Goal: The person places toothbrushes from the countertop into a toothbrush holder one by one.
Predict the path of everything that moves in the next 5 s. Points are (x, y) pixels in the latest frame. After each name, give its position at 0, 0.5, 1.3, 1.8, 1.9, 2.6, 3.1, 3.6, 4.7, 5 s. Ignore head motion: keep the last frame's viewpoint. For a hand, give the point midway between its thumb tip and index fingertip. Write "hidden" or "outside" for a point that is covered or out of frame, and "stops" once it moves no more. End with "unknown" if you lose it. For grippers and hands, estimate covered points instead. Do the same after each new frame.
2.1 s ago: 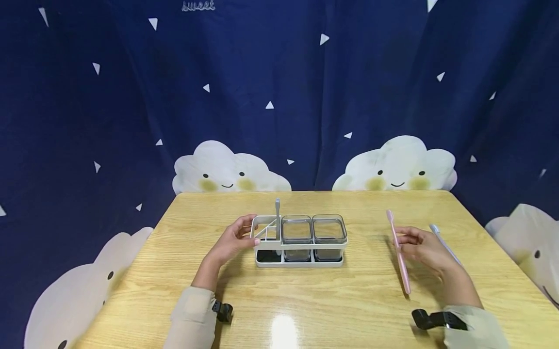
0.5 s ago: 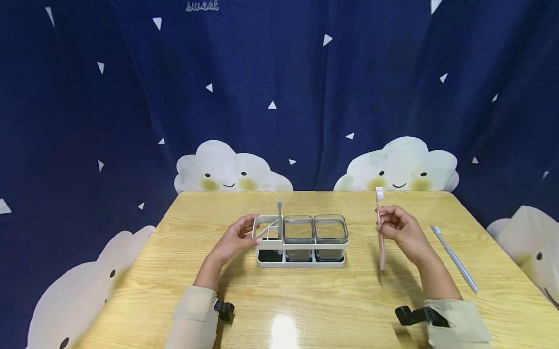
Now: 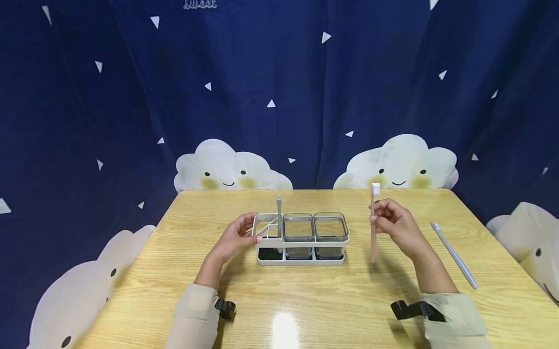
pink toothbrush: (374, 223) (369, 220) (352, 212) (339, 209) (336, 208) (316, 206) (301, 201) (292, 203) (282, 217) (281, 221)
right hand: (374, 214) (369, 212) (353, 205) (342, 202) (338, 202) (317, 201) (305, 194) (297, 197) (284, 213) (283, 216)

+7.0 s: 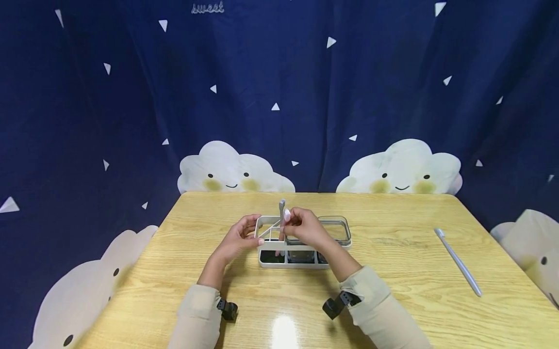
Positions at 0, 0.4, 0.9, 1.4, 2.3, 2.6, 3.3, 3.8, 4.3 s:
right hand: (286, 227) (295, 225) (304, 224) (318, 224) (343, 224) (351, 224) (367, 227) (380, 229) (391, 231)

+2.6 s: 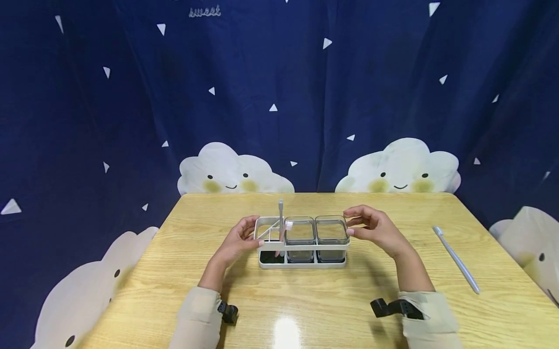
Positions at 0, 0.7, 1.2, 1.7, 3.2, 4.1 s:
right hand: (348, 223) (364, 226) (377, 227) (389, 230) (429, 232) (447, 237)

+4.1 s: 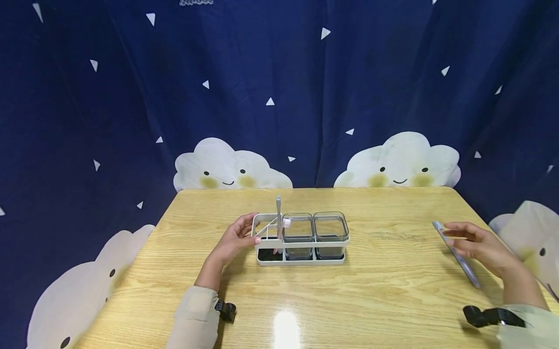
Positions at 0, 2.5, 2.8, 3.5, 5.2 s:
right hand: (447, 233) (445, 244) unknown

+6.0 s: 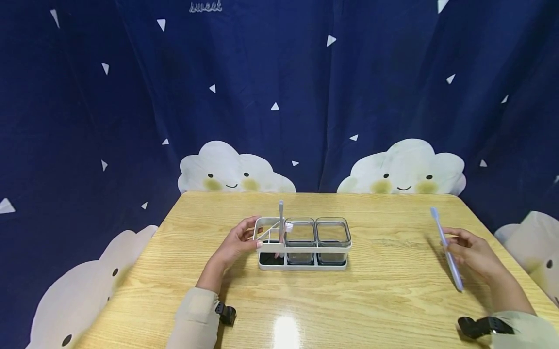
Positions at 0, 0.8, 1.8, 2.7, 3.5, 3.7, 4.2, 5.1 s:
light blue toothbrush: (447, 250) (436, 247) (416, 242) (403, 231) (391, 220) (387, 217) (372, 209) (344, 201)
right hand: (443, 236) (433, 234) (414, 232) (402, 222) (392, 215) (388, 213) (373, 207) (346, 198)

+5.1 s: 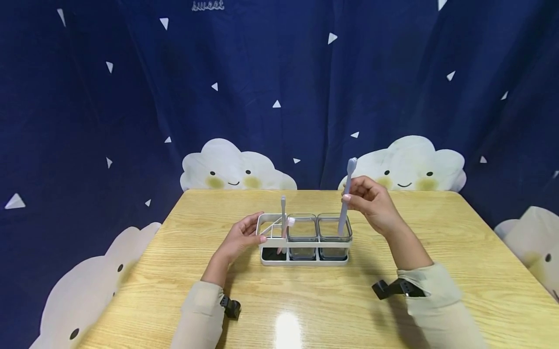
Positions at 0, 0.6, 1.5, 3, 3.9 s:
light blue toothbrush: (346, 197) (328, 192) (308, 191) (282, 219) (276, 225)
right hand: (347, 194) (332, 188) (311, 189) (284, 213) (278, 220)

